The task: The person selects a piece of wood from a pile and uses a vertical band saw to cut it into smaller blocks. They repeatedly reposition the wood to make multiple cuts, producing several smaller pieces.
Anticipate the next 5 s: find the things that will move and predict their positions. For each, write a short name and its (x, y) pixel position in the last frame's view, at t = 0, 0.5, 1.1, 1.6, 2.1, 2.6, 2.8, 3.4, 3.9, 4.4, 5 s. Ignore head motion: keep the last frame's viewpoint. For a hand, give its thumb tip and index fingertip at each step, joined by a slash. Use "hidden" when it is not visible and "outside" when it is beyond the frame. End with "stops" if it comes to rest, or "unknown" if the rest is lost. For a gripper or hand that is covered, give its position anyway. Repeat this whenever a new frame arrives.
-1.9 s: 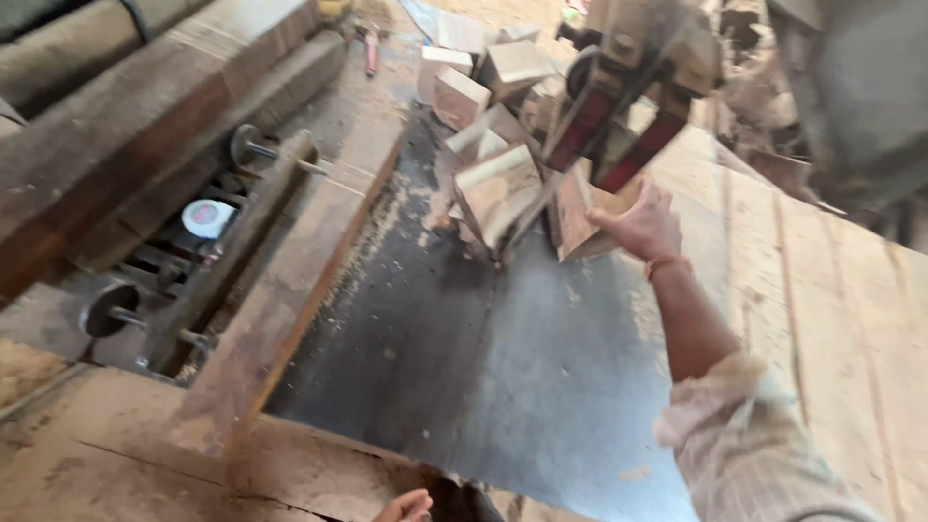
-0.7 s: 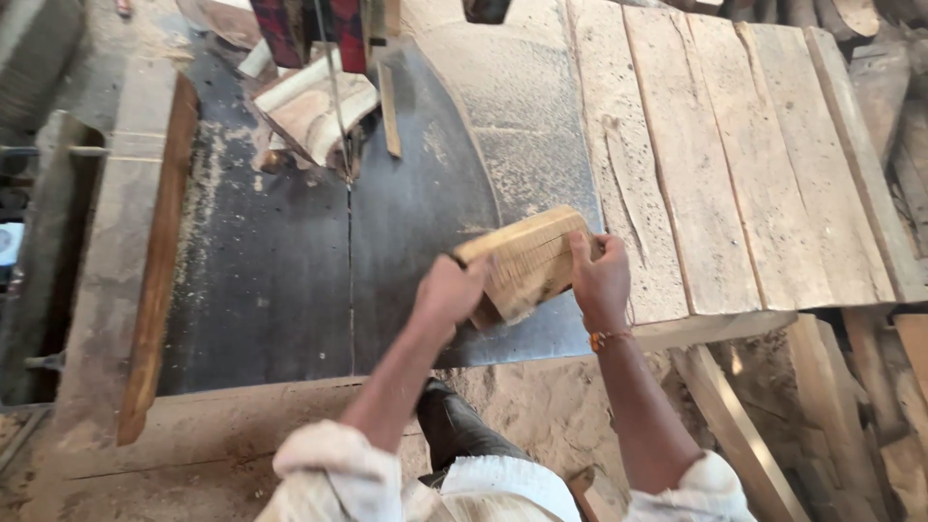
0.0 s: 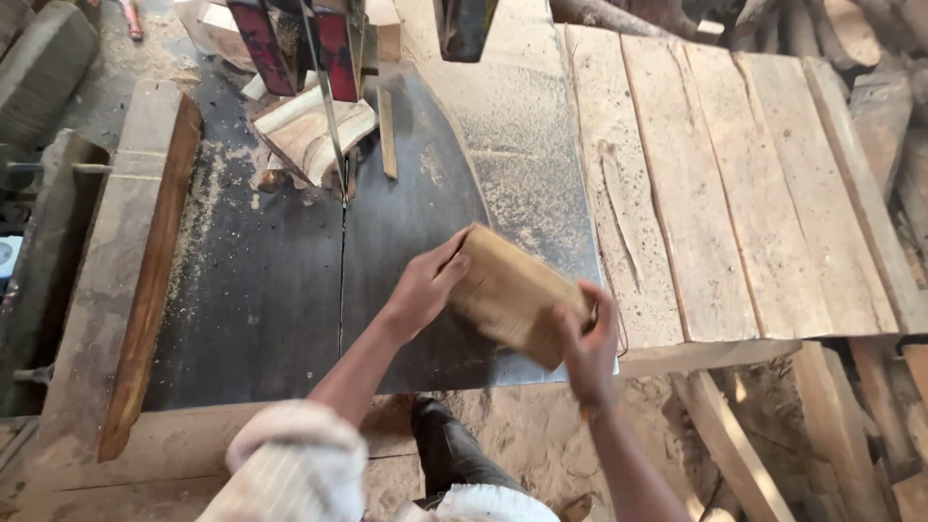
wood block with pale edges: (519, 296) (454, 321) (444, 282) (442, 274) (402, 245) (387, 227) (387, 231) (368, 232) (369, 231) (388, 228) (389, 222)
left hand: (463, 257)/(465, 229) (386, 313)/(382, 300) (385, 311)/(373, 292) (389, 355)/(358, 325) (381, 303)/(341, 279) (356, 274)/(323, 254) (335, 277)/(322, 262) (325, 271)/(298, 255) (326, 269)/(302, 249) (353, 270)/(322, 249) (353, 260)/(325, 238)
right hand: (558, 313)/(580, 289) (497, 399)/(506, 357) (556, 286)/(527, 284) (462, 354)/(481, 267) (415, 322)/(439, 239) (389, 293)/(424, 218) (412, 266)/(432, 229) (393, 268)/(415, 231) (390, 266)/(412, 228) (412, 263)/(433, 226) (413, 258)/(431, 218)

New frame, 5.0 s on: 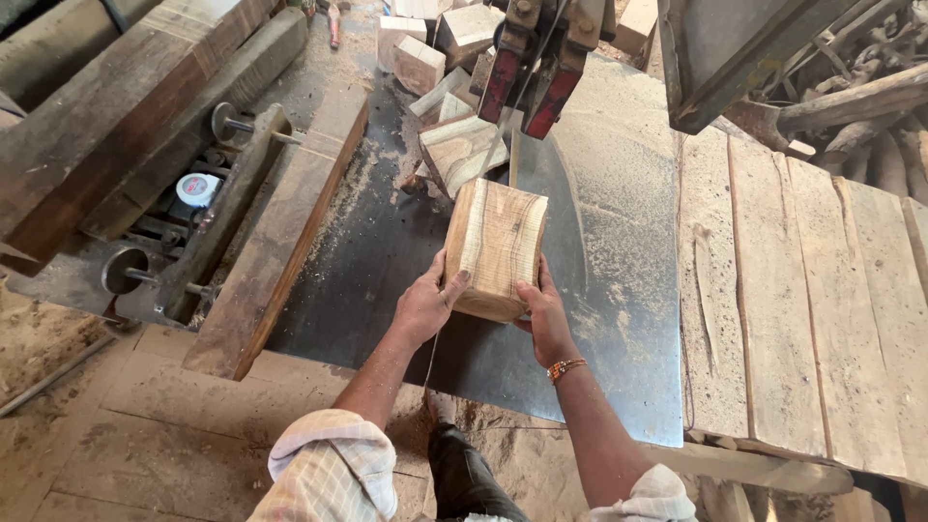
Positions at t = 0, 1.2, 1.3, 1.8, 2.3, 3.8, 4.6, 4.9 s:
wood block with pale edges: (494, 248) (497, 241) (496, 240) (496, 236) (496, 236) (498, 224) (499, 219) (500, 216)
left hand: (469, 273)/(442, 248) (485, 280)/(426, 293) (490, 285)/(430, 297) (486, 281)/(457, 294) (501, 276)/(501, 287) (510, 265)/(502, 281) (512, 259)/(502, 274) (514, 256)/(504, 273)
right hand: (520, 285)/(538, 254) (490, 294)/(526, 243) (494, 289)/(520, 242) (488, 286)/(518, 239) (505, 282)/(520, 235) (506, 268)/(527, 223) (509, 260)/(528, 218) (512, 256)/(529, 215)

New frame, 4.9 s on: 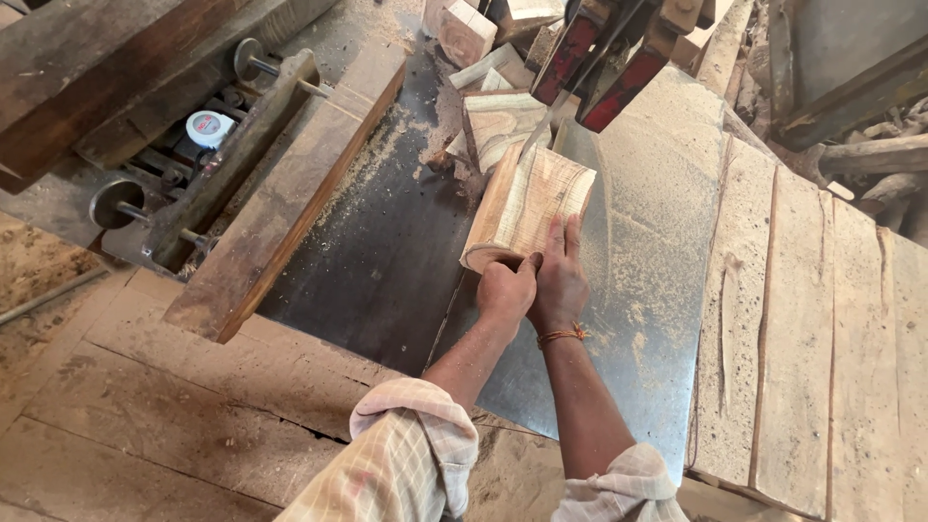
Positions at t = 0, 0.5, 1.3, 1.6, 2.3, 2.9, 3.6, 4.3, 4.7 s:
wood block with pale edges: (528, 210) (529, 207) (532, 200) (532, 198) stops
left hand: (538, 256)/(523, 271) (540, 251)/(523, 265) (542, 245)/(528, 258) (543, 241)/(526, 256) (544, 235)/(527, 251) (460, 224)/(469, 240) (479, 105)/(481, 124) (499, 132)/(509, 162) (486, 128)/(501, 160)
right hand: (536, 256)/(562, 214) (536, 252)/(563, 211) (538, 244)/(567, 204) (538, 241)/(566, 202) (541, 236)/(568, 197) (514, 241)/(569, 191) (514, 248)/(570, 200) (513, 247)/(573, 193) (525, 246)/(569, 193)

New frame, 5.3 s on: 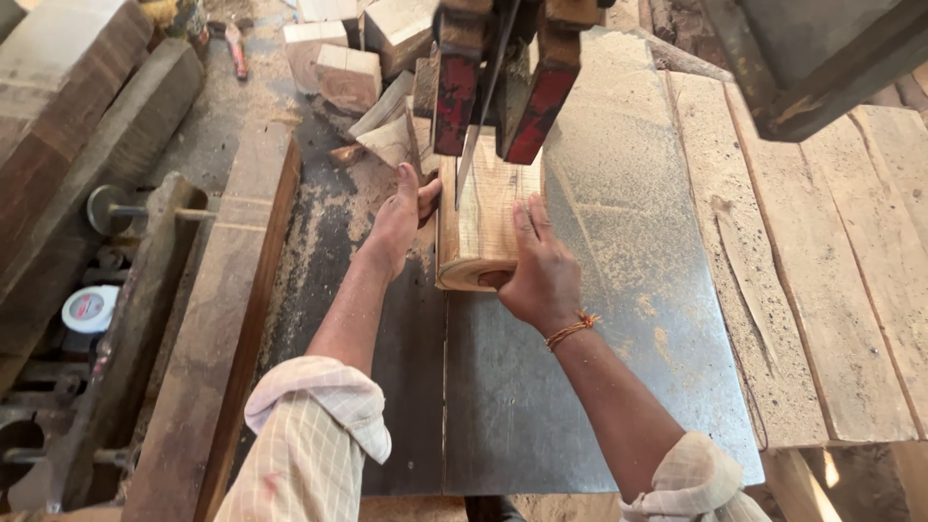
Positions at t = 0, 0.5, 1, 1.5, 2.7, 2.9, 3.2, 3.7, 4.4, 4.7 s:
wood block with pale edges: (489, 212) (490, 206) (489, 202) (489, 199) (490, 192) stops
left hand: (402, 166)/(439, 185) (403, 160)/(438, 179) (405, 154)/(442, 172) (411, 152)/(440, 168) (416, 139)/(440, 156) (420, 136)/(440, 154) stops
right hand: (495, 273)/(520, 200) (500, 270)/(521, 194) (489, 264)/(522, 187) (489, 260)/(523, 182) (486, 247)/(524, 168) (487, 242)/(523, 165) (487, 242)/(522, 164) (486, 238)/(523, 160) stops

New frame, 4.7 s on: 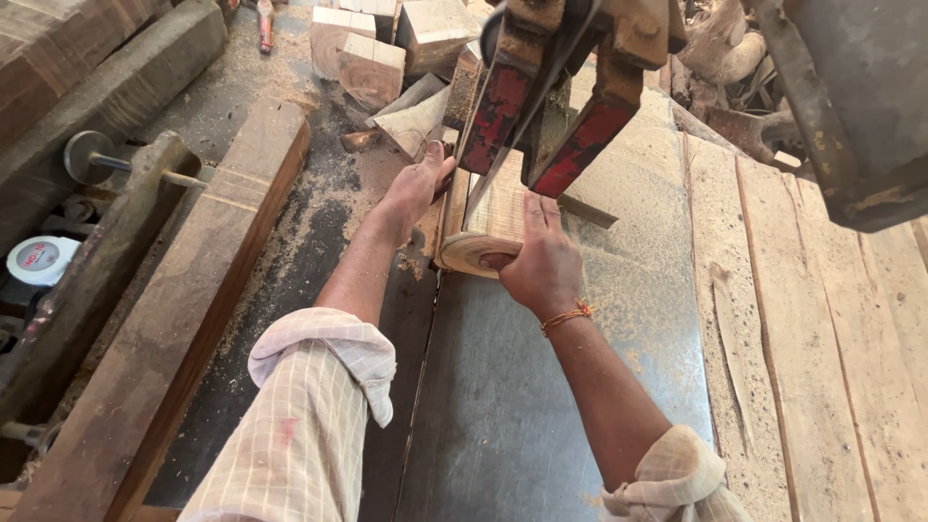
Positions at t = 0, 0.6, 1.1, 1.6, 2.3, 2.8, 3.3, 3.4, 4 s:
wood block with pale edges: (497, 213) (494, 214) (500, 209) (541, 200) (588, 380) (592, 400) (599, 418) (626, 452) (659, 466)
left hand: (436, 142)/(453, 163) (436, 139)/(453, 158) (428, 148)/(442, 163) (276, 436)/(280, 412) outside outside (622, 481)/(531, 427) (632, 498)/(548, 440) (638, 483)/(549, 413)
right hand: (486, 259)/(535, 188) (482, 260)/(535, 187) (481, 246)/(535, 179) (546, 217)/(591, 148) (566, 428)/(637, 375) (691, 433)/(702, 388) (638, 458)/(641, 442) (660, 450)/(671, 444) (784, 454)/(691, 366)

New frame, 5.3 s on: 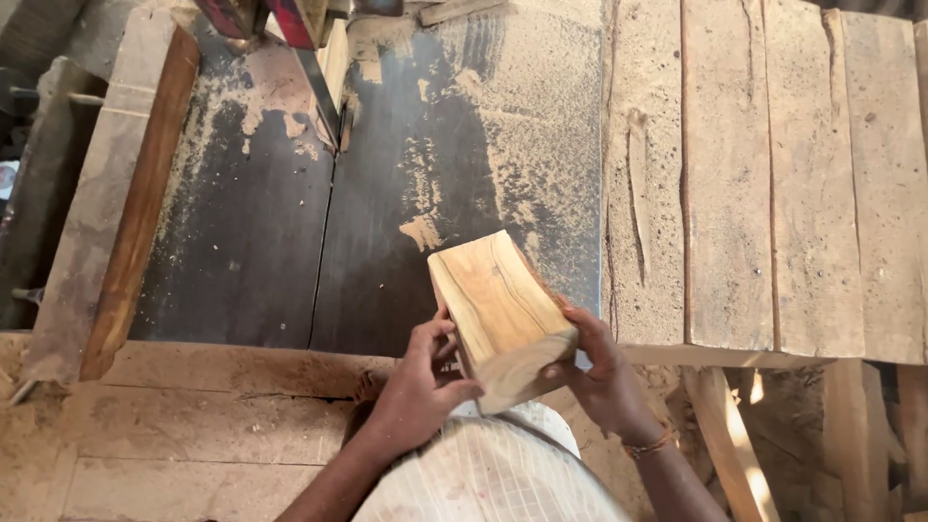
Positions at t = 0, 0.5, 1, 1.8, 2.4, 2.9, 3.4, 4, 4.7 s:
wood block with pale edges: (502, 319) (506, 306) (462, 317) (403, 331) (448, 295) (467, 324) (426, 294) (381, 272) (350, 218)
left hand: (481, 378)/(453, 321) (505, 370)/(465, 300) (438, 361)/(431, 316) (341, 315)/(399, 307) (444, 340)/(436, 267) (424, 338)/(377, 269) (404, 318)/(368, 276) (339, 286)/(333, 269) (313, 253)/(303, 232)
right hand: (544, 365)/(557, 303) (536, 371)/(564, 311) (496, 391)/(505, 315) (432, 348)/(442, 282) (498, 365)/(509, 306) (514, 394)/(532, 370) (462, 370)/(476, 303) (500, 280)/(481, 269) (386, 229)/(388, 211)

